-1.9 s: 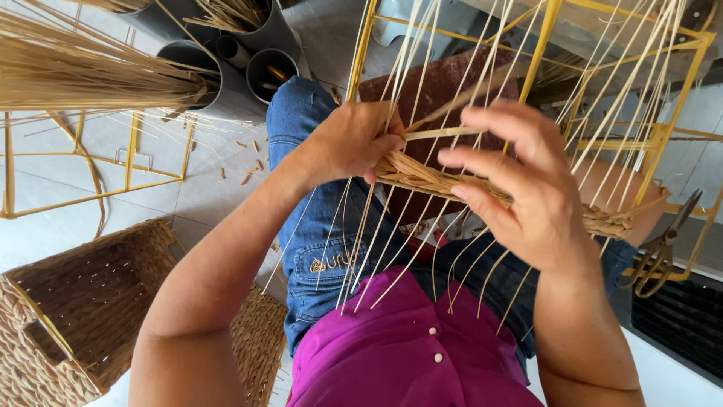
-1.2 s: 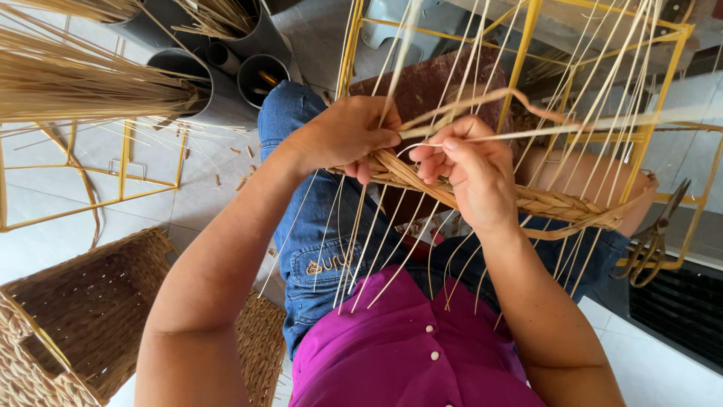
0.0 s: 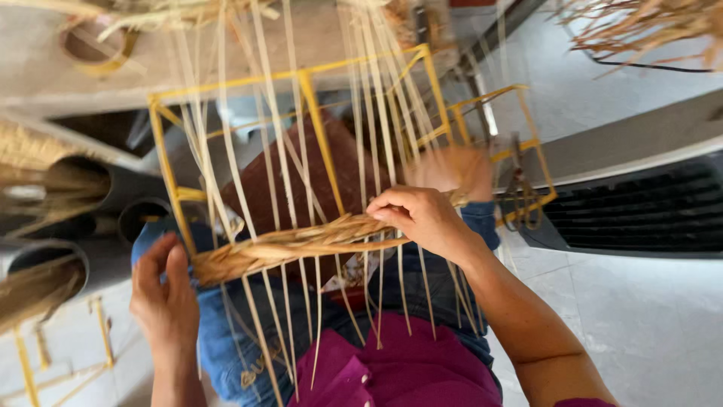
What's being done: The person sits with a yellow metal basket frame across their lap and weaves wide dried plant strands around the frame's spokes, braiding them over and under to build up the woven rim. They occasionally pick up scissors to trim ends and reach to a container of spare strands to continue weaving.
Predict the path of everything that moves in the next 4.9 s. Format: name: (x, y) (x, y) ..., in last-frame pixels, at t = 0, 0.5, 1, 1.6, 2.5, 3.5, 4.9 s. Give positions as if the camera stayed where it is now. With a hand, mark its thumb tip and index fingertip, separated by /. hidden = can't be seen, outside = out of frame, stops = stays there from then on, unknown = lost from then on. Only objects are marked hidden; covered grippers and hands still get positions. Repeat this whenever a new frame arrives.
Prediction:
yellow metal basket frame with spokes and woven rim: (322, 170) (322, 159) (337, 169) stops
metal scissors: (519, 187) (519, 187) (519, 187) (519, 187) (519, 187) (517, 308) (516, 277)
long wide dried plant strand: hidden hidden hidden (551, 140) (445, 352) (471, 373) (472, 386)
left hand: (177, 251)/(173, 240) (179, 243)/(192, 233) (132, 235)/(122, 237) (418, 298)/(426, 263) (269, 304)/(278, 278) (430, 330)/(433, 312) (446, 333)/(445, 317)
right hand: (378, 210)/(375, 204) outside outside (414, 340)/(415, 338) (535, 213)/(551, 192) (500, 355)/(526, 278) (492, 316)/(522, 265)

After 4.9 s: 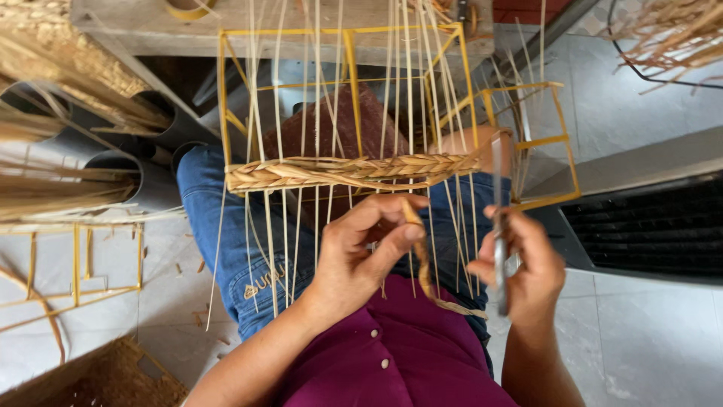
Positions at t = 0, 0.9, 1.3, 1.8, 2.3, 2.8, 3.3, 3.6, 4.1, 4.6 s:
metal scissors: (500, 232) (545, 178) stops
long wide dried plant strand: (427, 283) (443, 262) (429, 247) (396, 147) (372, 165) (373, 168) (376, 174) (377, 173) (412, 174) (396, 150)
wide dried plant strand: (390, 187) (390, 187) (390, 187) (390, 187) (396, 182) (403, 177) (409, 172) (403, 168) (407, 198) (418, 137)
left hand: (412, 234)/(414, 220) (387, 231)/(381, 214) (388, 211)/(384, 202) (278, 157)/(276, 151) (280, 162)/(276, 157) (280, 167)/(277, 163) (288, 160)/(283, 152) (287, 157)/(281, 148) (287, 157)/(285, 145) (293, 153)/(299, 162)
right hand: (468, 255)/(502, 209) (546, 172)/(555, 163) (399, 225)/(403, 205) (409, 153)/(409, 141) (307, 161)/(309, 156) (301, 170)/(305, 164) (328, 192)/(332, 181) (318, 193)/(320, 181) (466, 215)/(450, 196) (473, 187)/(465, 174)

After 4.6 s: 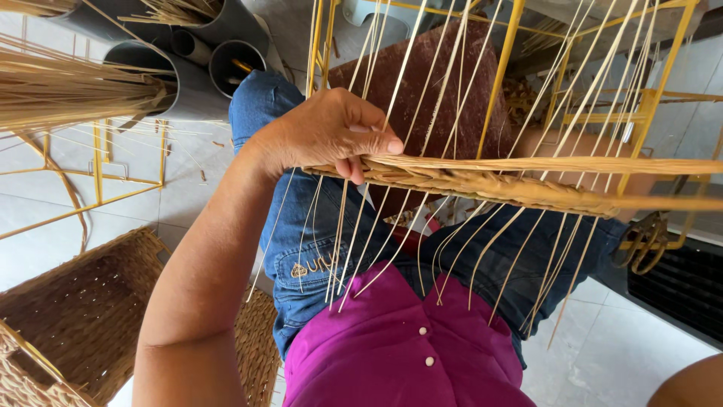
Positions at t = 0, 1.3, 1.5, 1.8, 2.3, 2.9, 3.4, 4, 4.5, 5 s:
long wide dried plant strand: (542, 192) (465, 204) (485, 193) (490, 214) (471, 195) (553, 164) (548, 83) (550, 111) (616, 135) (548, 193)
wide dried plant strand: (565, 165) (541, 48) (569, 160) (557, 160) (566, 164) (524, 183) (493, 197) (497, 200) (511, 212) (510, 217)
left hand: (395, 145)/(395, 151) (390, 133)/(392, 136) (397, 138)/(393, 145) (404, 137)/(406, 144) (398, 125)/(394, 101) (415, 162)/(413, 156) (409, 143)/(397, 136) (413, 144)/(411, 138) (418, 143)/(413, 138) (419, 102)/(425, 117)
right hand: (598, 241)/(592, 219) (520, 103)/(504, 105) (461, 106)/(458, 91) (462, 157)/(470, 142) (435, 203)/(462, 172) (464, 157)/(459, 144) (517, 186)/(517, 164) (560, 106)/(549, 110) (496, 96)/(492, 82) (444, 167)/(457, 159)

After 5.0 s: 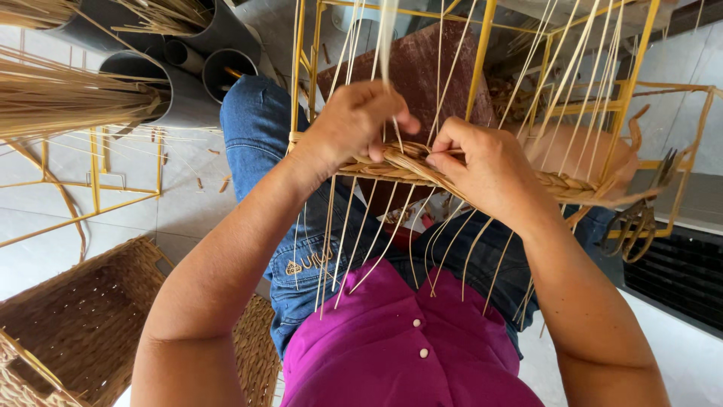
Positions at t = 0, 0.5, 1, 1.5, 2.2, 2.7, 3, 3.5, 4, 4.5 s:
long wide dried plant strand: (531, 181) (527, 190) (496, 187) (533, 197) (502, 202) (498, 202) (494, 202) (566, 180) (569, 142) (559, 114)
wide dried plant strand: (495, 205) (494, 209) (508, 137) (537, 81) (510, 151) (524, 182) (527, 180) hidden hidden hidden
left hand: (401, 97)/(408, 113) (403, 139)/(397, 114) (420, 151)/(419, 147) (409, 149)/(404, 147) (420, 141)/(412, 142) (425, 120)/(427, 138) (400, 101)/(400, 103) (428, 150)/(431, 129) (438, 148)/(425, 142) (431, 152)/(423, 141)
right hand: (430, 160)/(441, 152) (455, 170)/(463, 157) (488, 140)/(486, 129) (433, 131)/(427, 128) (535, 101)/(515, 95) (485, 166)/(494, 163) (484, 170)/(494, 164) (461, 176)/(457, 160) (462, 170)/(460, 157) (443, 115)/(440, 104)

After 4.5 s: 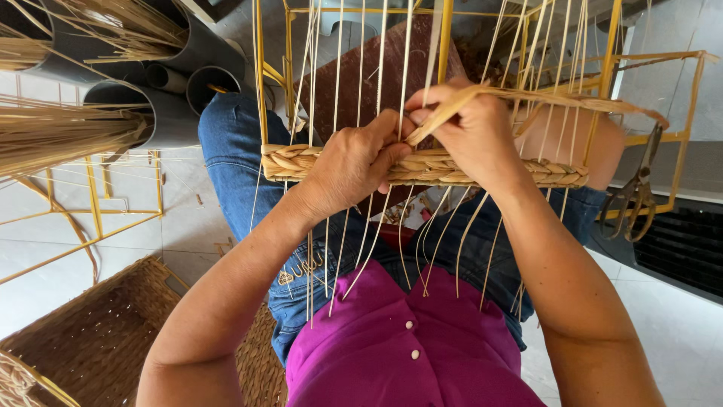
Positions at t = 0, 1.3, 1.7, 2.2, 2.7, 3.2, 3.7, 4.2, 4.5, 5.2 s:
yellow metal basket frame with spokes and woven rim: (436, 93) (434, 96) (435, 93) (436, 91) (435, 87) (437, 89) (442, 88) (433, 75) (434, 71) (444, 76)
long wide dried plant strand: (537, 97) (533, 174) (525, 165) (548, 190) (552, 196) (529, 199) (509, 206) (509, 206) hidden hidden
wide dried plant strand: hidden hidden (477, 194) (548, 107) (496, 27) (450, 72) (511, 51) hidden hidden hidden
left hand: (409, 148)/(400, 138) (393, 114)/(385, 92) (421, 135)/(409, 119) (440, 148)/(431, 142) (426, 129)/(407, 133) (426, 139)/(426, 141) (294, 98)/(294, 91) (294, 119)/(288, 125) (281, 153)/(275, 161) (364, 220)/(384, 218)
right hand: (419, 110)/(414, 99) (451, 159)/(458, 155) (455, 193)/(463, 181) (632, 96)/(637, 79) (434, 111)/(421, 97) (461, 106)/(452, 84) (568, 175)/(577, 172) (627, 182)/(614, 179) (448, 152)/(434, 142) (349, 82)/(366, 102)

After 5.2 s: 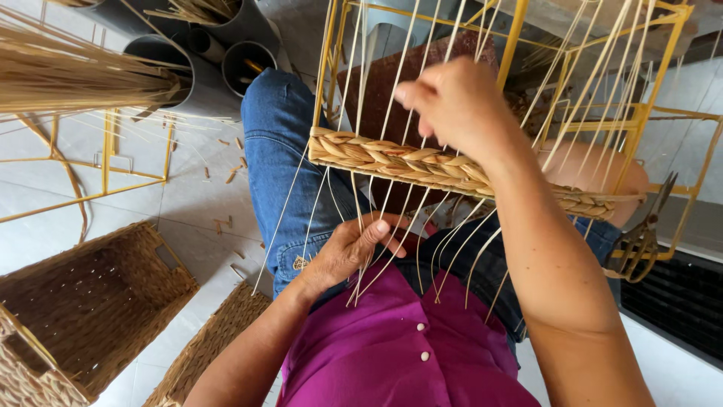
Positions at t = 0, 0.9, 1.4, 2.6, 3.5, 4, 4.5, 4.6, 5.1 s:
yellow metal basket frame with spokes and woven rim: (491, 99) (488, 104) (488, 109) (484, 110) (479, 111) stops
long wide dried plant strand: hidden hidden hidden hidden (586, 190) (596, 150) (631, 147) (606, 118) (631, 186)
left hand: (387, 224)/(404, 225) (414, 224)/(424, 232) (416, 223)/(422, 218) (439, 221)/(436, 211) (477, 175)/(486, 160) (479, 170)/(476, 156) (489, 159)/(483, 158) (488, 156)/(481, 157) (497, 167)/(499, 165)
right hand: (400, 89)/(410, 110) (396, 96)/(403, 114) (407, 107)/(417, 119) (456, 126)/(459, 132) (529, 176)/(528, 164) (498, 147)/(493, 144) (613, 156)/(598, 156) (604, 170)/(588, 171) (521, 176)/(534, 161)

